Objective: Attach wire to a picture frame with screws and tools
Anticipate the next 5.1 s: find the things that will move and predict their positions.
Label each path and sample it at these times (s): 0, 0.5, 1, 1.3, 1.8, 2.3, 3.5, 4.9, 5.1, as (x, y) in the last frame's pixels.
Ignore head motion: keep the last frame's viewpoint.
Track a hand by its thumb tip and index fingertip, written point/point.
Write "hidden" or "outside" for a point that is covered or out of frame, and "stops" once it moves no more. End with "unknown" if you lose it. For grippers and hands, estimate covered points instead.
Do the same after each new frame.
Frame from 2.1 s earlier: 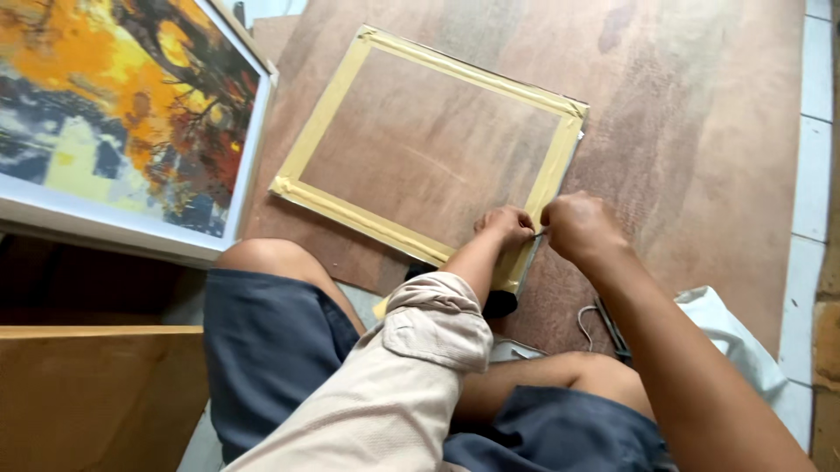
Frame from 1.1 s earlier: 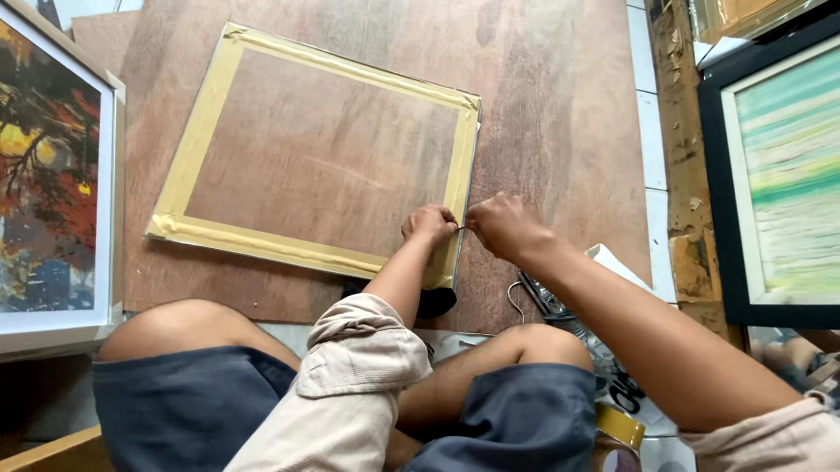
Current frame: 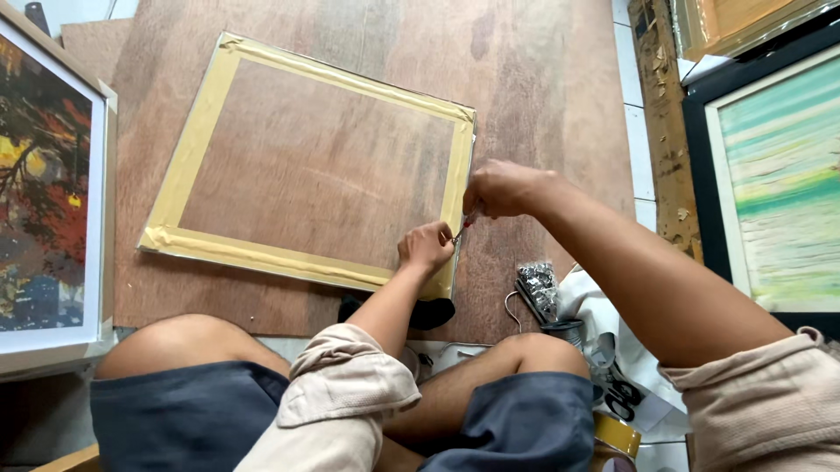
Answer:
right hand: (486, 209)/(464, 218) (490, 212)/(467, 221) (506, 212)/(479, 211) (508, 211)/(482, 206) (488, 213)/(479, 213) (466, 213)/(456, 228) (460, 204)/(481, 209) (472, 229)/(457, 212) (455, 211)/(468, 207)

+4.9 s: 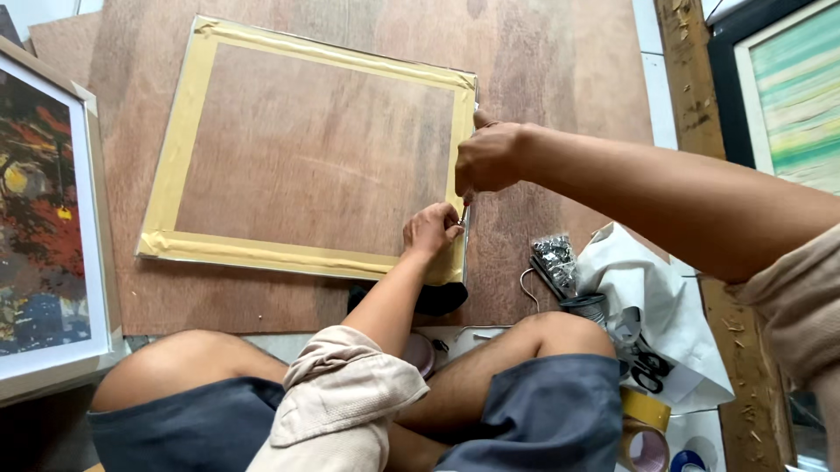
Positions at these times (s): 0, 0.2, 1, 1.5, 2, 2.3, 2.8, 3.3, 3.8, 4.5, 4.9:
right hand: (477, 209)/(459, 191) (457, 190)/(472, 184) (471, 205)/(474, 172) (470, 201)/(483, 193) (466, 197)/(465, 195) (489, 205)/(481, 172) (495, 198)/(491, 197) (463, 186)/(457, 185) (475, 193)/(465, 200) (467, 184)/(466, 184) (485, 191)/(469, 200)

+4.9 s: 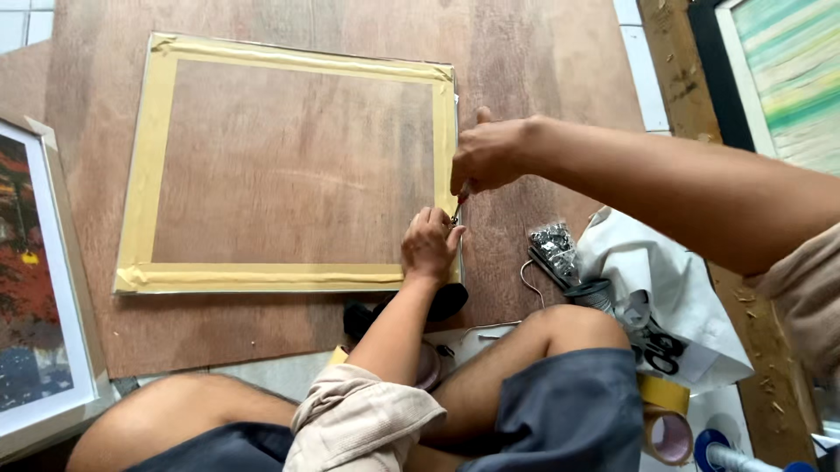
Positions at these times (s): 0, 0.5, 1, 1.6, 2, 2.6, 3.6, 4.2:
screwdriver with red collar: (462, 197) (477, 199) (511, 202) stops
small metal D-ring hanger: (454, 220) (453, 220) (470, 232) stops
left hand: (462, 230)/(445, 225) (462, 242)/(448, 220) (381, 288)/(355, 252) (398, 308)/(373, 250) (385, 292)/(369, 253) (258, 256)/(231, 265) (142, 231)/(90, 256) (104, 213)/(73, 253)
right hand: (476, 188)/(460, 199) (486, 185)/(504, 200) (499, 233)/(516, 210) (436, 272)/(455, 239) (455, 258)/(468, 239) (459, 251)/(464, 240) (469, 247)/(478, 236) (479, 207)/(473, 214)

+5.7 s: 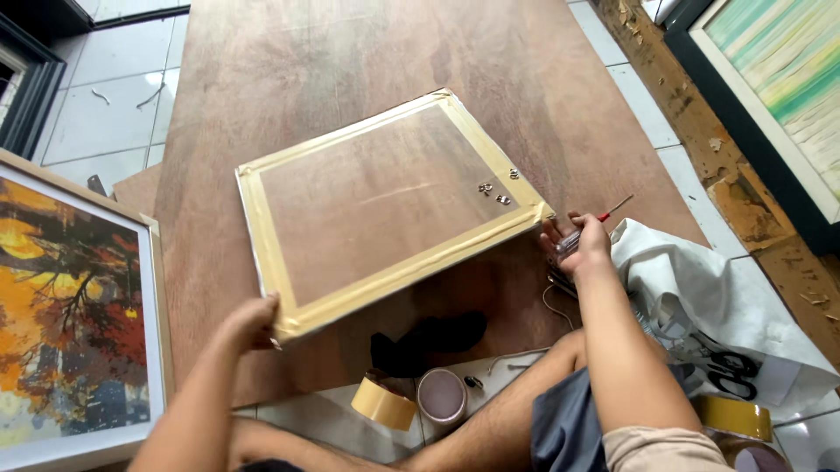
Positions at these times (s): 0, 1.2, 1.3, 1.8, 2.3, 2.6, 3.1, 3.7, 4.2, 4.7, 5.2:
picture frame with yellow taped back: (387, 207) (407, 212) stops
screwdriver with red collar: (598, 220) (522, 169) (519, 171) (507, 182) (373, 255) (371, 251) (376, 254) (371, 254) (369, 257) (358, 256) (357, 260)
small metal D-ring hanger: (503, 199) hidden hidden hidden (360, 267) (361, 262) (366, 266) (368, 270) (367, 271) (362, 271) (358, 274)
left hand: (282, 291)/(281, 313) (347, 297)/(338, 315) (335, 296)/(331, 309) (356, 283)/(355, 288) (347, 280)/(342, 268) (335, 269)/(337, 265) (348, 272)/(348, 265) (352, 277)/(353, 267) (347, 279)/(348, 269) (347, 280)/(348, 270) (339, 284)/(340, 273)
right hand: (573, 219)/(572, 215) (514, 179)/(521, 173) (513, 179)/(517, 173) (494, 194)/(507, 198) (340, 268)/(353, 275) (341, 265)/(347, 267) (347, 272)/(357, 268) (347, 273)/(350, 272) (348, 275)/(352, 280) (340, 275)/(345, 280) (337, 283)/(345, 278)

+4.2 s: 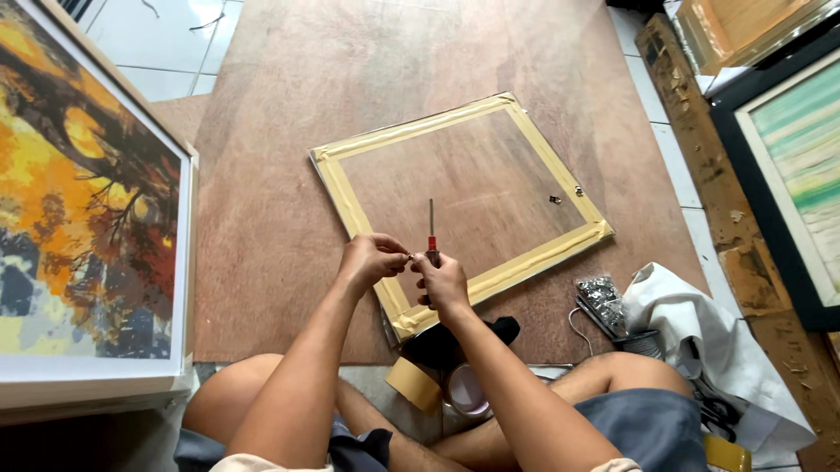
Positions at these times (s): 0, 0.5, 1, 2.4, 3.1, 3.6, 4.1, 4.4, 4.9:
screwdriver with red collar: (432, 244) (424, 241) (419, 244) (394, 270) (393, 268) (380, 261) (382, 265) (382, 265) (381, 279)
small metal D-ring hanger: (411, 257) (405, 256) (396, 259) (372, 271) (372, 272) (374, 271) (376, 277) stops
left hand: (407, 260)/(407, 251) (403, 261)/(404, 251) (394, 263)/(394, 253) (373, 281)/(367, 267) (375, 280)/(367, 264) (373, 276)/(373, 268) (375, 282)/(374, 273) stops
right hand: (413, 257)/(412, 262) (407, 255)/(408, 261) (400, 261)/(405, 259) (405, 274)/(397, 263) (393, 270)/(398, 261) (390, 255)/(375, 262) (396, 253)/(380, 264) (395, 251)/(377, 266) (373, 260)/(392, 262)

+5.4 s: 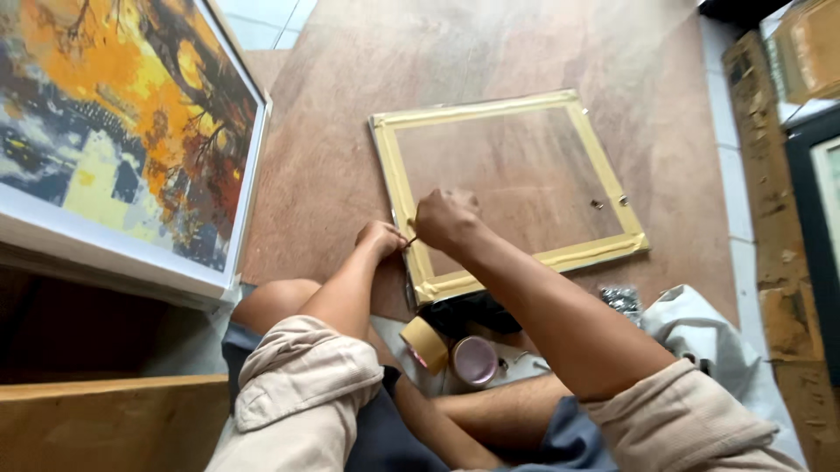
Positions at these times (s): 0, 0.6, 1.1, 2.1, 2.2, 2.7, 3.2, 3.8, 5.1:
screwdriver with red collar: (416, 237) (415, 232) (415, 230) (420, 224) (421, 229) (423, 233) (425, 235) (420, 219) (416, 224)
right hand: (423, 226)/(432, 222) (412, 228)/(414, 218) (421, 226)/(411, 224) (419, 223)/(432, 226) (423, 229)/(429, 231) (433, 233)/(431, 237) (437, 233)/(434, 236) (438, 207)/(418, 222) (421, 217)/(415, 226)

